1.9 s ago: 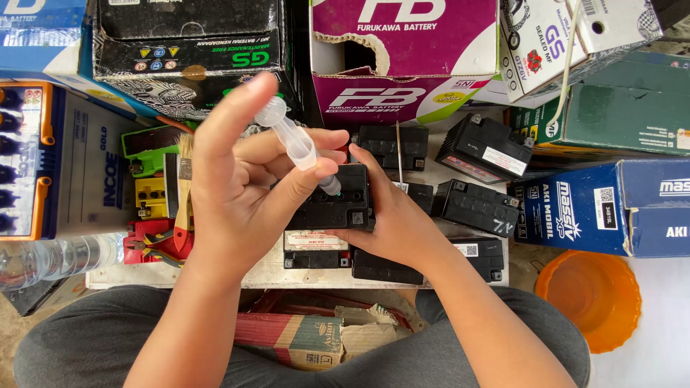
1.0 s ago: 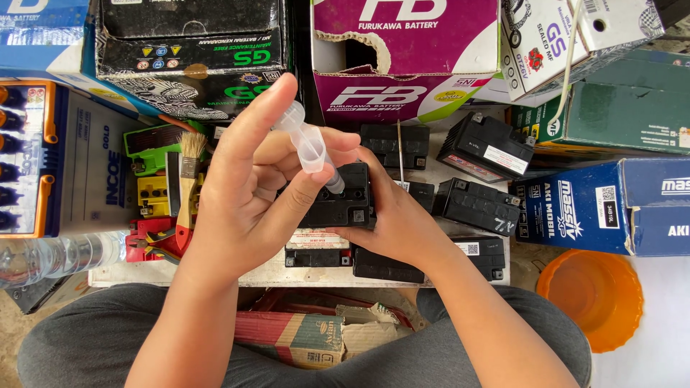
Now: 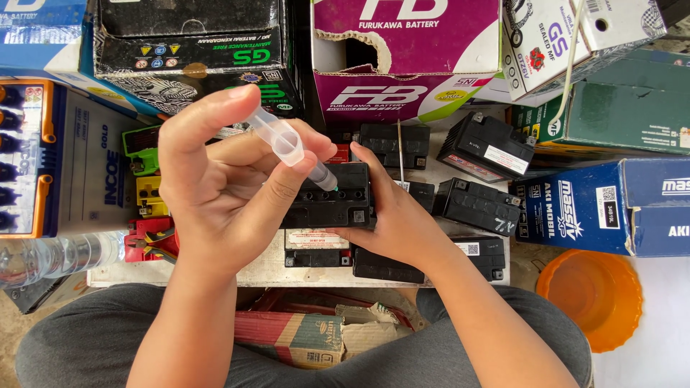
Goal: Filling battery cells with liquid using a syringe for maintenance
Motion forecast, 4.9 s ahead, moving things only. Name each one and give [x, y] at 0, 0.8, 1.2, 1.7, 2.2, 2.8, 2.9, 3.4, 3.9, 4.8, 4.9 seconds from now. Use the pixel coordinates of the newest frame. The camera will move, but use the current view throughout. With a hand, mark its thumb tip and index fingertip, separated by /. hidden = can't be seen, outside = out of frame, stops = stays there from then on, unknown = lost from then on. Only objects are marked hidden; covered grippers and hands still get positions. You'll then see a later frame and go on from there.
clear plastic syringe with needle: [294, 149] [303, 155] [304, 156] [304, 157] [305, 158] [306, 159] [306, 159] [308, 161] [311, 161] [367, 178] [365, 173]
left hand: [303, 159]/[250, 103] [308, 159]/[266, 115] [305, 158]/[265, 117] [302, 157]/[266, 121] [305, 160]/[270, 125] [305, 160]/[275, 136] [307, 160]/[276, 135] [305, 160]/[278, 140] [310, 160]/[288, 133] [376, 196]/[328, 52] [367, 188]/[323, 56]
right hand: [334, 231]/[354, 145] [334, 230]/[354, 145] [334, 230]/[354, 145] [332, 230]/[354, 145] [334, 231]/[354, 145] [333, 231]/[353, 145] [332, 232]/[354, 145] [333, 231]/[353, 145] [333, 231]/[353, 145] [366, 212]/[365, 132] [367, 181]/[351, 131]

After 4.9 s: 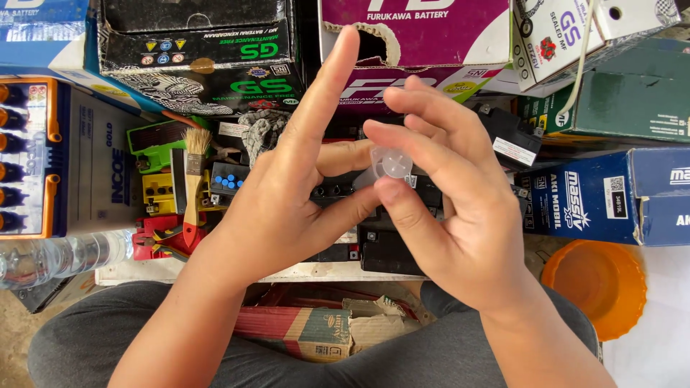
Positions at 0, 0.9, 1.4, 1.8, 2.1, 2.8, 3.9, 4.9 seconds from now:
clear plastic syringe with needle: [386, 169] [451, 123] [434, 129] [422, 126] [414, 118] [418, 120] [395, 120] [383, 130]
left hand: [386, 185]/[344, 51] [296, 115]/[317, 108] [311, 122]/[324, 124] [311, 122]/[326, 127] [311, 124]/[326, 129] stops
right hand: [390, 178]/[372, 128] [501, 107]/[470, 84] [485, 112]/[444, 70] [468, 112]/[425, 69] [460, 103]/[420, 58] [460, 110]/[428, 55] [428, 108]/[387, 108] [412, 122]/[374, 129]

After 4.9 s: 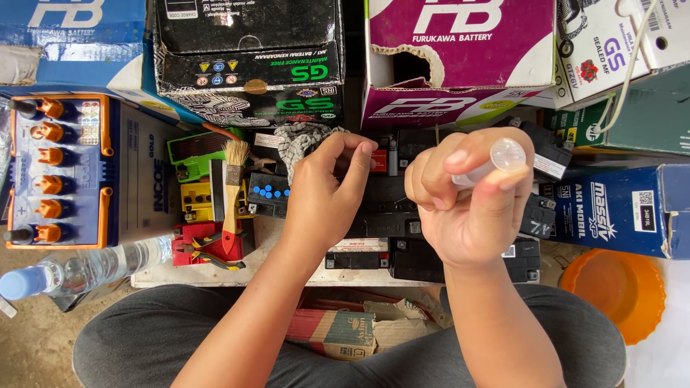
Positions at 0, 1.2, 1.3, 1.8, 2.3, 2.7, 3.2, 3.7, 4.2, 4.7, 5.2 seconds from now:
clear plastic syringe with needle: [469, 172] [483, 178] [499, 177] [477, 178] [485, 177] [479, 183] [486, 194] [555, 201] [545, 194] [527, 201] [505, 191]
right hand: [506, 171]/[455, 169] [525, 180]/[460, 189] [568, 169]/[489, 175] [524, 174]/[467, 176] [541, 171]/[475, 173] [581, 179]/[459, 197] [528, 179]/[471, 211] [685, 208]/[548, 212] [662, 193]/[533, 203] [574, 185]/[509, 214] [539, 171]/[502, 190]

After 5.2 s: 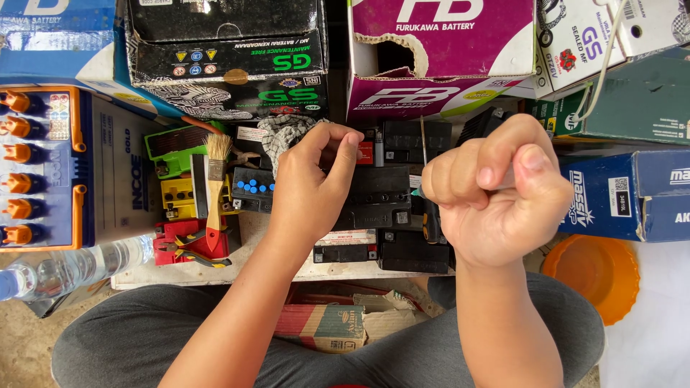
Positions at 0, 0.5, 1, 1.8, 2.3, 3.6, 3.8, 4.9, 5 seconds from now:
clear plastic syringe with needle: [491, 176] [480, 148] [484, 150] [482, 146] [476, 150] [456, 160] [449, 169] [460, 166] [462, 163]
right hand: [523, 155]/[488, 175] [515, 150]/[473, 125] [518, 144]/[481, 134] [531, 138]/[482, 139] [521, 145]/[479, 140] [501, 154]/[448, 161] [486, 167]/[437, 169] [508, 161]/[445, 173] [511, 158]/[447, 170]

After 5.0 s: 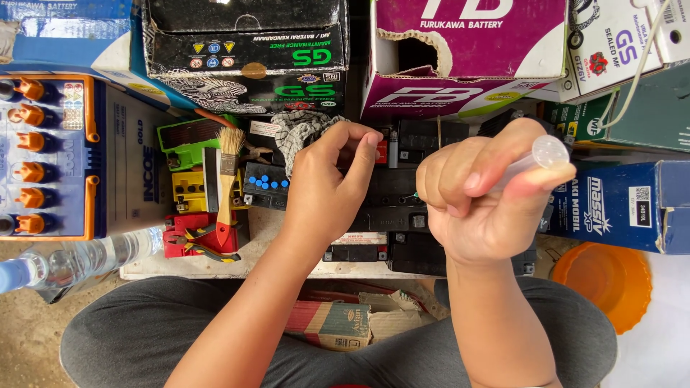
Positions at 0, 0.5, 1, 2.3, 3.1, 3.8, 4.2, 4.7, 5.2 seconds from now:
clear plastic syringe with needle: [498, 172] [595, 196] [539, 193] [584, 267] outside [642, 313] [616, 287] stops
left hand: [370, 138]/[378, 146] [370, 139]/[378, 147] [371, 138]/[380, 147] [378, 146]/[379, 141] outside [621, 315]/[622, 311] [582, 292]/[584, 287] [595, 289]/[600, 284] [584, 280]/[601, 273]
right hand: [556, 172]/[479, 179] outside/[573, 204] [637, 197]/[517, 207] [594, 280]/[645, 261] [676, 368]/outside [614, 312]/[660, 303] [601, 298]/[629, 284] [601, 293]/[615, 282] [599, 290]/[611, 279]

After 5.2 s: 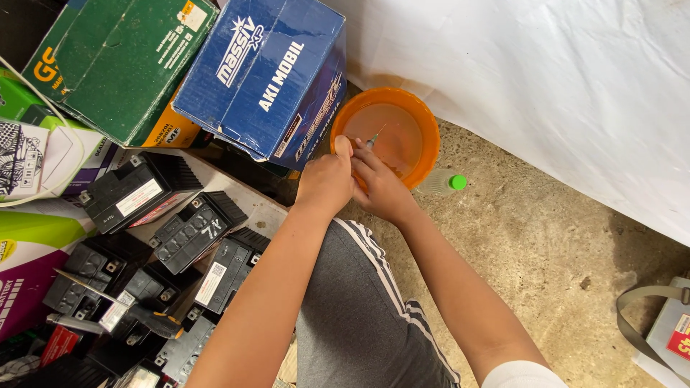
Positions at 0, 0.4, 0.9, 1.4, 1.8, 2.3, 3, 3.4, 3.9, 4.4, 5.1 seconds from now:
left hand: [347, 174]/[346, 155] [348, 175]/[346, 155] [349, 175]/[344, 153] [347, 175]/[344, 153] [347, 173]/[350, 156] [346, 177]/[350, 158] [344, 174]/[344, 162] [342, 172]/[340, 167] [336, 171]/[336, 168] [333, 173]/[332, 170] [329, 174]/[329, 172]
right hand: [346, 179]/[342, 162] [347, 180]/[341, 163] [351, 178]/[344, 160] [347, 178]/[345, 158] [350, 173]/[348, 162] [349, 173]/[344, 159] [350, 168]/[345, 152] [348, 166]/[343, 149] [349, 163]/[344, 147] stops

